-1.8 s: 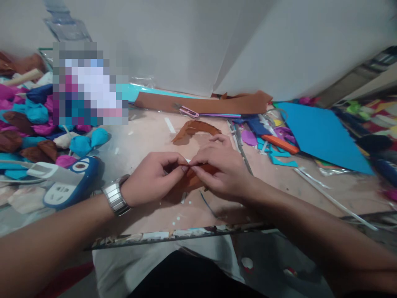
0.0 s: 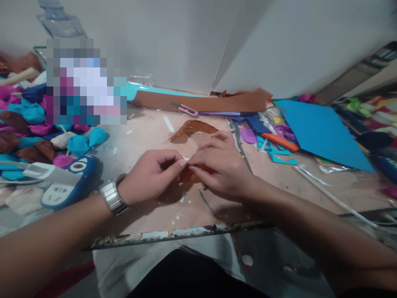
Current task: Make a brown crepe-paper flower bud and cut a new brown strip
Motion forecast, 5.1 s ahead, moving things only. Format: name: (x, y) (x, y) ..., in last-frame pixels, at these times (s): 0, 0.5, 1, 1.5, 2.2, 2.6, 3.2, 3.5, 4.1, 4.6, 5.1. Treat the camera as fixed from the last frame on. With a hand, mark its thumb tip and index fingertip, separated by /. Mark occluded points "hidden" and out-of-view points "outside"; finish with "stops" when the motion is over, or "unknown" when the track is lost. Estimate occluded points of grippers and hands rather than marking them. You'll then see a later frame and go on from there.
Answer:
left hand: (189, 161)/(185, 174) (188, 164)/(186, 173) (186, 163)/(185, 167) (188, 167)/(188, 167) (186, 169)/(185, 171) (186, 172)/(183, 172) (188, 169)/(187, 173) (189, 165)/(187, 171) (190, 165)/(186, 175) (191, 159)/(183, 174) (189, 163)/(188, 169)

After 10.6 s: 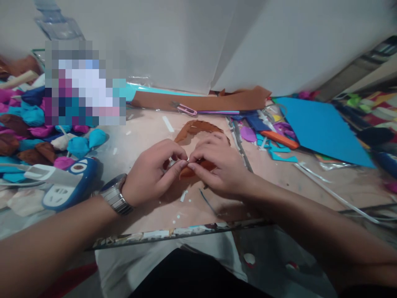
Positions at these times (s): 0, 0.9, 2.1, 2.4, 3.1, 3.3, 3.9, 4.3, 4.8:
crinkled brown crepe-paper strip: (192, 171) (195, 167) (196, 166) (196, 166) (195, 165) (192, 165) (188, 165) (191, 159) (195, 160)
left hand: (186, 163)/(186, 164) (186, 162)/(187, 163) (187, 164)/(188, 166) (186, 164)/(187, 168) (185, 169)/(186, 170) (188, 172)/(189, 169) (185, 175)/(198, 172) (184, 174)/(195, 176) (194, 176)/(196, 180)
right hand: (190, 163)/(193, 167) (188, 161)/(191, 160) (191, 160)/(195, 163) (190, 162)/(194, 164) (195, 160)/(198, 162) (194, 161)/(197, 162) (195, 164)/(197, 162) (197, 154)/(201, 154) (199, 148)/(204, 151)

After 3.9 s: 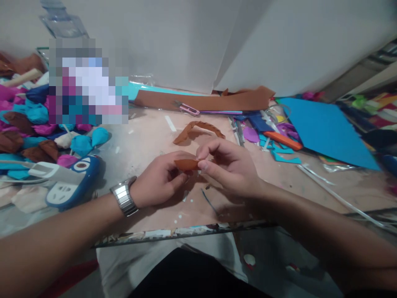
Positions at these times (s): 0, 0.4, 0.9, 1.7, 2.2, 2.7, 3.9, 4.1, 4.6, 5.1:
crinkled brown crepe-paper strip: (191, 165) (194, 159) (198, 160) (197, 171) (196, 168) (197, 173) (202, 179) (198, 171) stops
left hand: (188, 175)/(201, 172) (187, 173)/(197, 176) (197, 176)/(198, 180) (193, 164)/(192, 159) (191, 156)/(191, 151) (192, 160)/(194, 157) (195, 167)/(193, 166) (193, 162)/(190, 158) (194, 163)/(192, 163) (194, 164)/(194, 165)
right hand: (198, 164)/(201, 162) (201, 154)/(204, 154) (202, 148)/(207, 151) (197, 164)/(203, 167) (198, 162)/(203, 166) (197, 163)/(200, 169) (192, 177)/(196, 169) (194, 168)/(195, 162) stops

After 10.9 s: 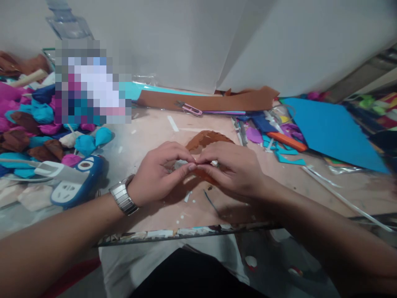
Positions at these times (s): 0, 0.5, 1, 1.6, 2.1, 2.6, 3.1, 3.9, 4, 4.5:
left hand: (197, 166)/(197, 165) (196, 167)/(195, 168) (197, 166)/(199, 167) (197, 167)/(205, 164) (198, 163)/(200, 169) (196, 168)/(197, 165) (188, 171)/(193, 171) (184, 171)/(188, 173) (186, 174)/(191, 171) (191, 175)/(191, 173)
right hand: (196, 168)/(195, 164) (197, 170)/(194, 163) (197, 169)/(198, 164) (197, 167)/(198, 160) (199, 168)/(195, 165) (198, 164)/(198, 164) (196, 166)/(198, 165) (200, 162)/(204, 162) stops

